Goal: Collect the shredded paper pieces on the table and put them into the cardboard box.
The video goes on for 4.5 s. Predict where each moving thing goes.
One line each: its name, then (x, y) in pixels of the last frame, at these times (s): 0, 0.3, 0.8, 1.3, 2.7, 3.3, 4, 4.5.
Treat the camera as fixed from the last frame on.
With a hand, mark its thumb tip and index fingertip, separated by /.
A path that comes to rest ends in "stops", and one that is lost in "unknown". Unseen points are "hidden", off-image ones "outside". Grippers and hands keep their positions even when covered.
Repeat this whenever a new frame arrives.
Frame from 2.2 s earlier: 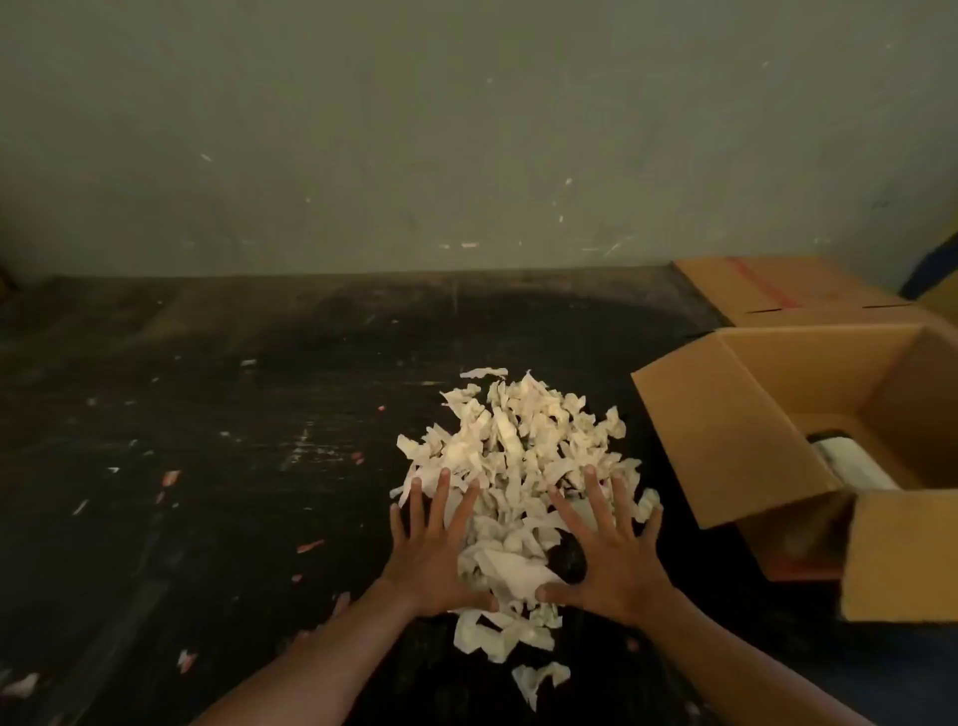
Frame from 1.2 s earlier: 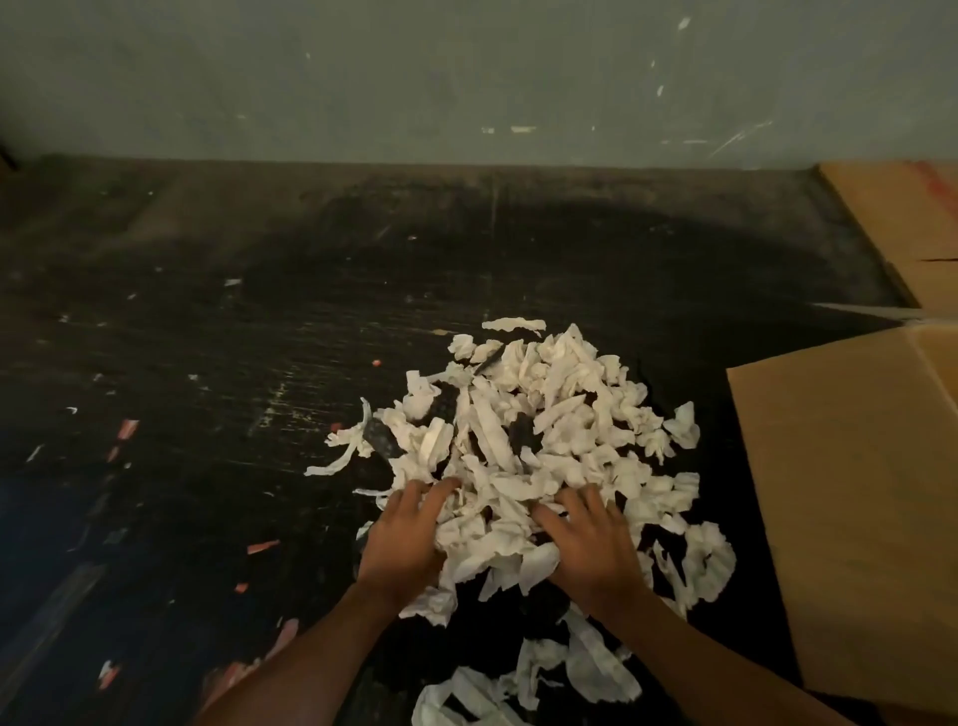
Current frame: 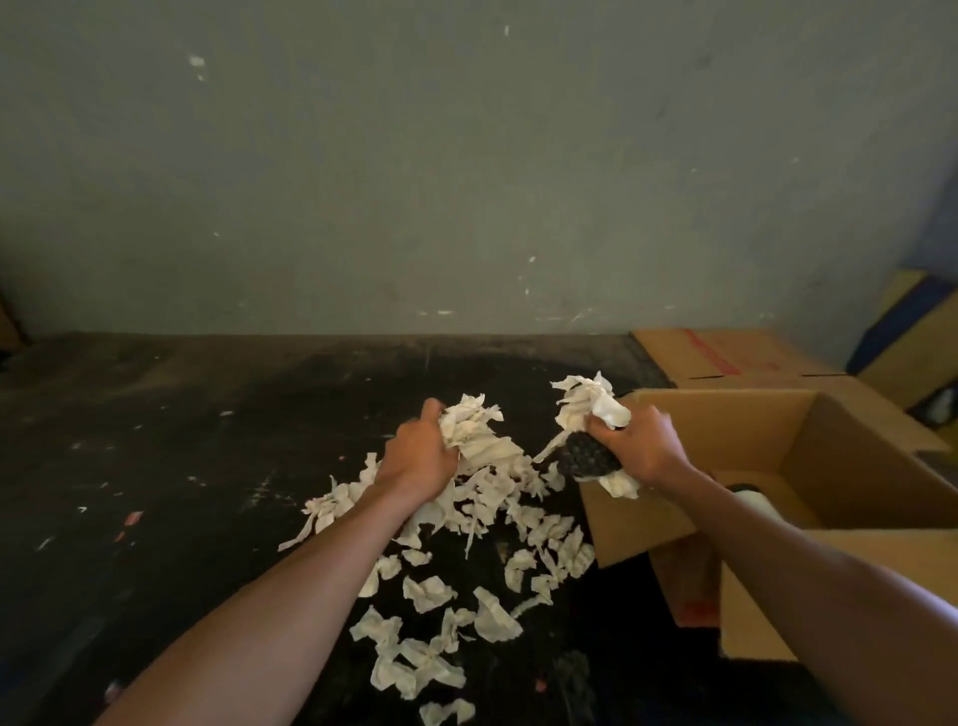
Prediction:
handful of shredded paper: (470, 434) (589, 403) (731, 402) (702, 468) (681, 502) (718, 499) hidden hidden
handful of shredded paper with black scrap: (590, 431) (714, 411) (821, 408) (751, 444) (772, 475) (780, 483) hidden hidden
left hand: (458, 446)/(448, 407) (577, 406)/(564, 374) (727, 394)/(700, 372) (730, 469)/(664, 447) (715, 541)/(688, 554) (672, 421)/(651, 401) outside/(385, 653) (436, 648)/(384, 597)
right hand: (585, 423)/(600, 431) (699, 401)/(719, 417) (800, 400)/(819, 414) (734, 433)/(724, 431) (789, 538)/(788, 540) (699, 426)/(685, 403) (492, 716)/(503, 603) (468, 619)/(483, 561)

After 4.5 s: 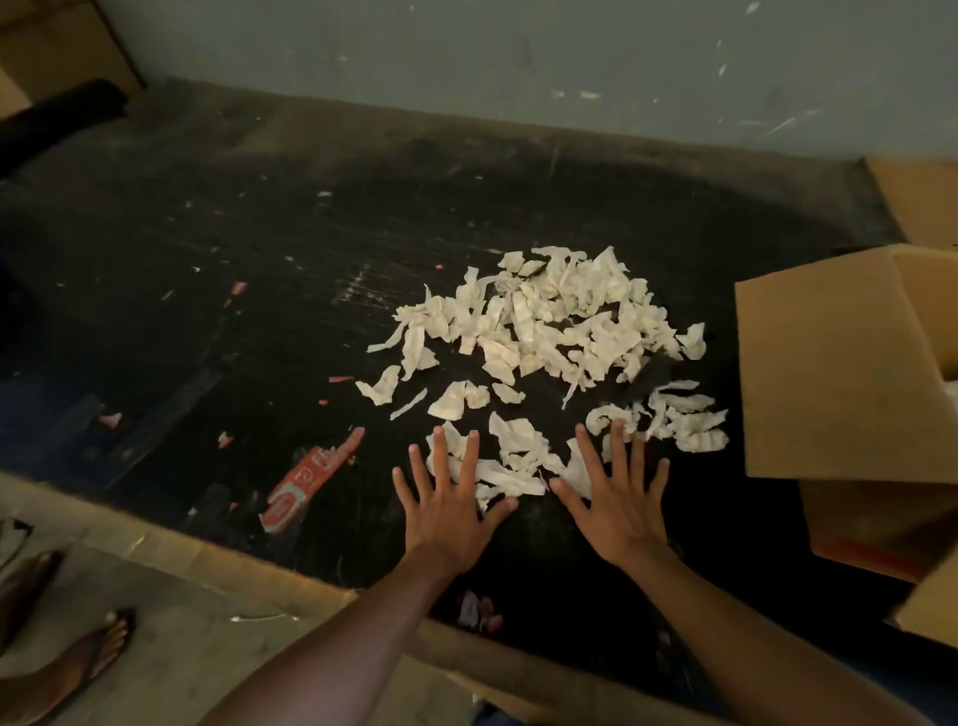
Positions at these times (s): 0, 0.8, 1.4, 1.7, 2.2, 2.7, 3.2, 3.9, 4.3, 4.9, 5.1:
handful of shredded paper: hidden hidden hidden hidden (473, 311) (471, 341) (463, 324) (451, 262) (574, 288) outside outside
handful of shredded paper with black scrap: hidden hidden hidden hidden (542, 308) (548, 342) (544, 305) (675, 265) outside outside outside
left hand: (516, 495)/(469, 431) (420, 364)/(374, 338) (439, 302)/(413, 281) (483, 274)/(445, 260) (495, 379)/(510, 308) (488, 371)/(480, 336) (466, 340)/(463, 316) (448, 285)/(434, 286) (556, 306)/(528, 299) outside outside
right hand: (556, 478)/(585, 423) (659, 378)/(693, 371) (628, 302)/(641, 300) (634, 244)/(652, 248) (527, 368)/(535, 313) (528, 384)/(535, 343) (536, 331)/(556, 333) (662, 250)/(681, 237) (911, 307)/(933, 333) outside outside

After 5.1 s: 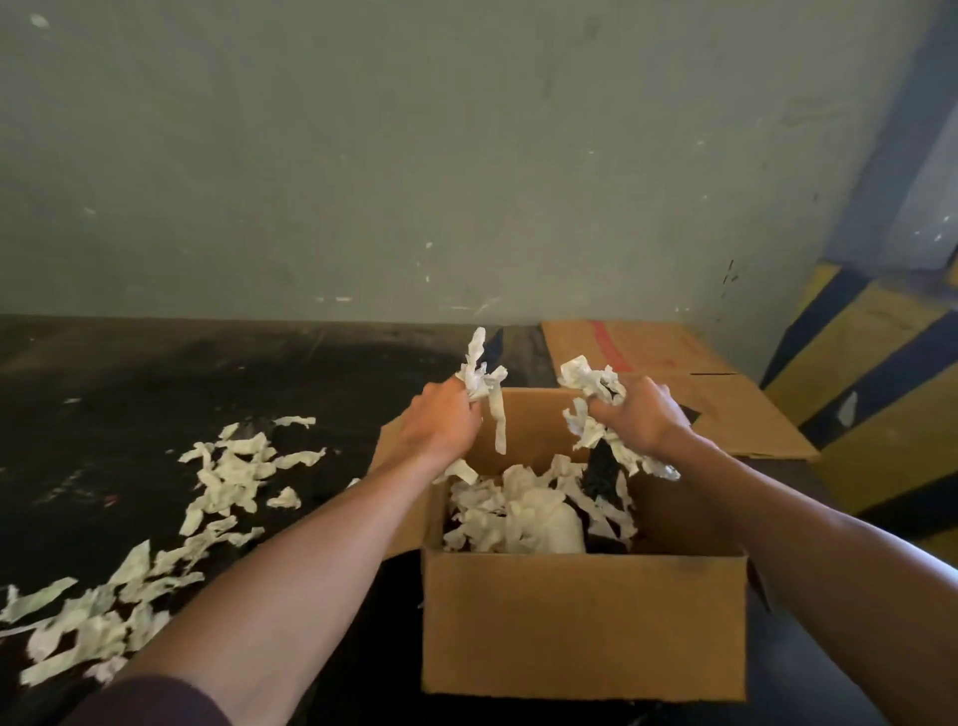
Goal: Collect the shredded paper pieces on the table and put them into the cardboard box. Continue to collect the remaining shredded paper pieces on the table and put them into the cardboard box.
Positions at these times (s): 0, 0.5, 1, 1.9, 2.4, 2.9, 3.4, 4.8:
handful of shredded paper: (481, 389) (524, 448) (507, 466) (498, 475) (498, 475) hidden hidden hidden
handful of shredded paper with black scrap: (602, 419) (589, 445) (570, 466) (584, 463) (584, 463) hidden hidden hidden
left hand: (479, 390)/(475, 401) (531, 469)/(502, 413) (530, 485)/(513, 448) (525, 533)/(507, 515) (525, 514)/(508, 525) (377, 479)/(370, 438) (80, 703)/(71, 637) (61, 559)/(32, 547)
right hand: (591, 398)/(613, 415) (572, 447)/(577, 422) (564, 472)/(559, 445) (604, 529)/(590, 520) (603, 505)/(603, 511) (434, 474)/(448, 423) (152, 675)/(195, 583) (286, 519)/(330, 502)

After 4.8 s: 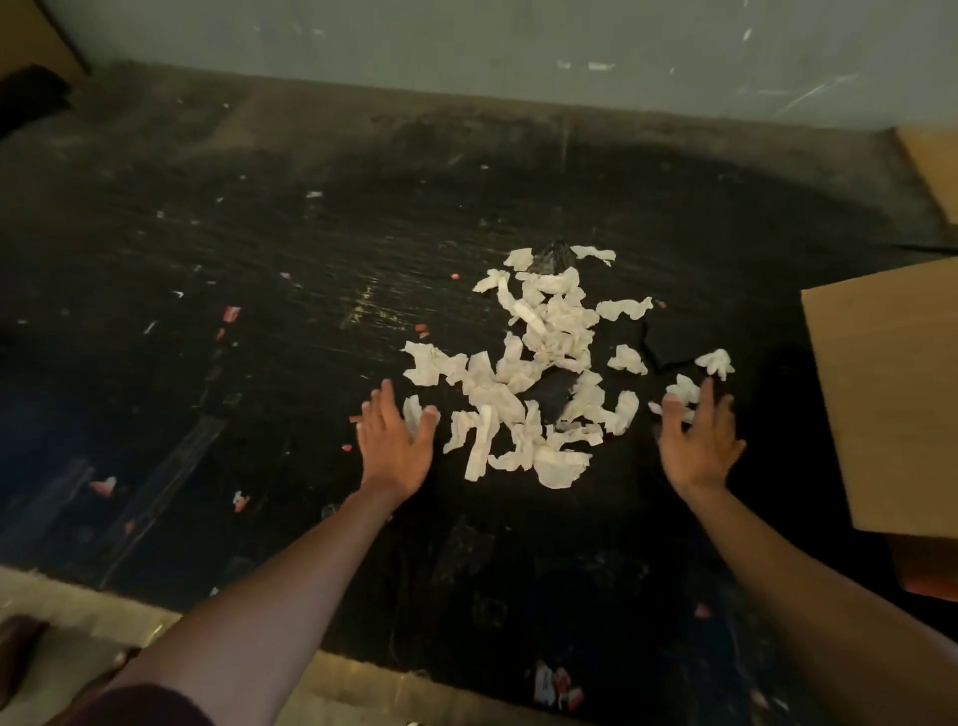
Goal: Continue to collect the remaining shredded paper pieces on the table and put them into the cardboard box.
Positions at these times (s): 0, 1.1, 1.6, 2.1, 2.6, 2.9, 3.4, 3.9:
handful of shredded paper: hidden hidden hidden (505, 345) (491, 402) (496, 410) (475, 367) (482, 340)
handful of shredded paper with black scrap: hidden hidden hidden (572, 350) (553, 400) (567, 408) (593, 386) (731, 349)
left hand: (431, 405)/(386, 382) (514, 330)/(510, 337) (527, 227)/(529, 250) (521, 304)/(528, 329) (517, 446)/(517, 365) (510, 419)/(503, 392) (474, 375)/(469, 368) (488, 331)/(480, 351)
right hand: (668, 398)/(708, 381) (620, 345)/(603, 357) (574, 219)/(565, 228) (551, 325)/(537, 342) (528, 435)/(521, 367) (547, 440)/(550, 404) (571, 373)/(574, 386) (712, 315)/(707, 348)

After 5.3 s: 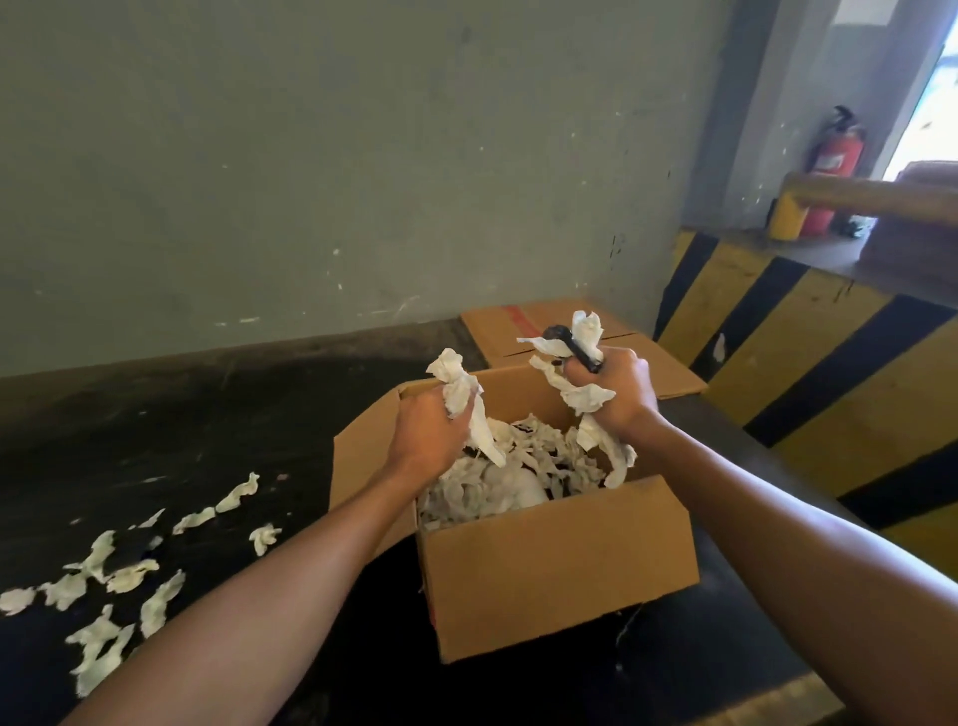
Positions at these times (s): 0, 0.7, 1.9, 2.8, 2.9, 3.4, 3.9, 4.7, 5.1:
handful of shredded paper: (461, 397) (469, 502) (486, 508) hidden hidden hidden hidden hidden hidden
handful of shredded paper with black scrap: (581, 377) (529, 447) (551, 447) (531, 469) (531, 469) hidden hidden hidden hidden
small wad of shredded paper: hidden hidden hidden hidden hidden (73, 586) (73, 586) (73, 586) (52, 593)
small wad of shredded paper with black scrap: hidden hidden hidden hidden hidden (188, 519) (188, 519) (188, 519) (227, 508)
left hand: (474, 383)/(476, 415) (497, 504)/(480, 463) (512, 473)/(507, 484) (481, 410)/(459, 385) (465, 415)/(439, 389) (261, 573)/(222, 535) outside (182, 622)/(108, 581) (39, 593)/outside
right hand: (570, 361)/(573, 379) (523, 465)/(509, 440) (551, 435)/(550, 434) (494, 402)/(493, 373) (482, 409)/(480, 376) (331, 512)/(329, 456) (243, 722)/(248, 632) (205, 552)/(238, 513) (220, 476)/(249, 459)

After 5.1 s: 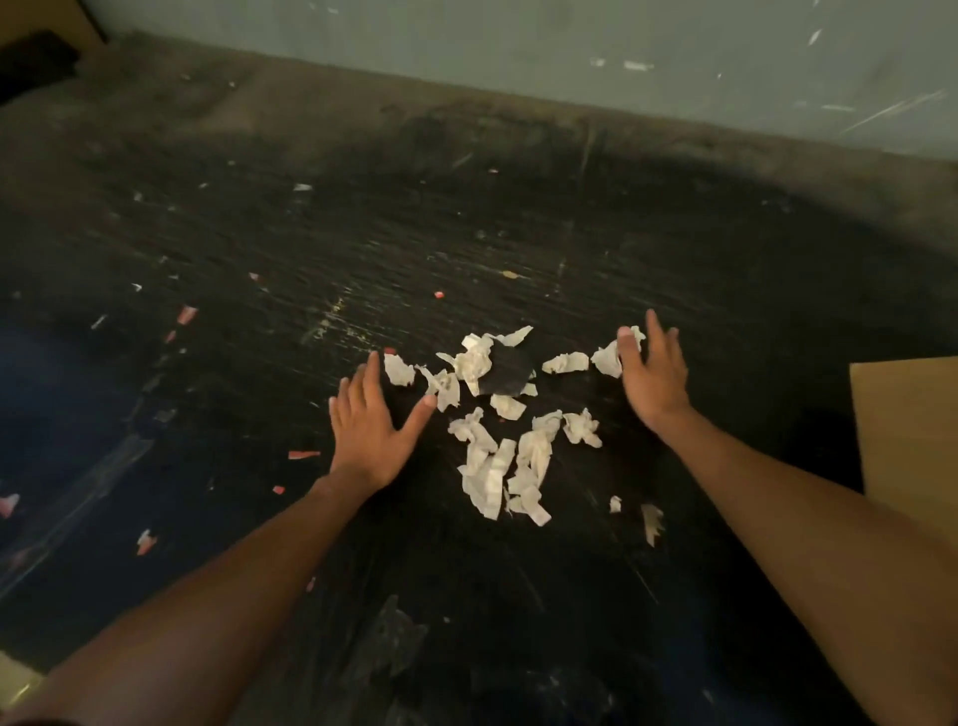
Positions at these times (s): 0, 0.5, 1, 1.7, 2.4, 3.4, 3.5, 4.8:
small wad of shredded paper: (427, 382) (460, 390) (469, 422) (526, 479) (525, 452) (522, 445) (506, 442) (508, 448)
small wad of shredded paper with black scrap: (591, 359) (509, 396) (523, 408) (597, 489) (562, 528) (561, 549) (570, 547) (646, 496)
left hand: (434, 395)/(373, 354) (458, 364)/(434, 333) (440, 421)/(464, 397) (559, 521)/(547, 487) (544, 465)/(542, 447) (546, 451)/(528, 442) (530, 447)/(508, 442) (518, 461)/(515, 417)
right hand: (622, 330)/(647, 312) (476, 399)/(472, 361) (512, 418)/(517, 402) (578, 511)/(581, 466) (577, 555)/(569, 521) (584, 577)/(575, 542) (583, 587)/(584, 546) (650, 507)/(656, 516)

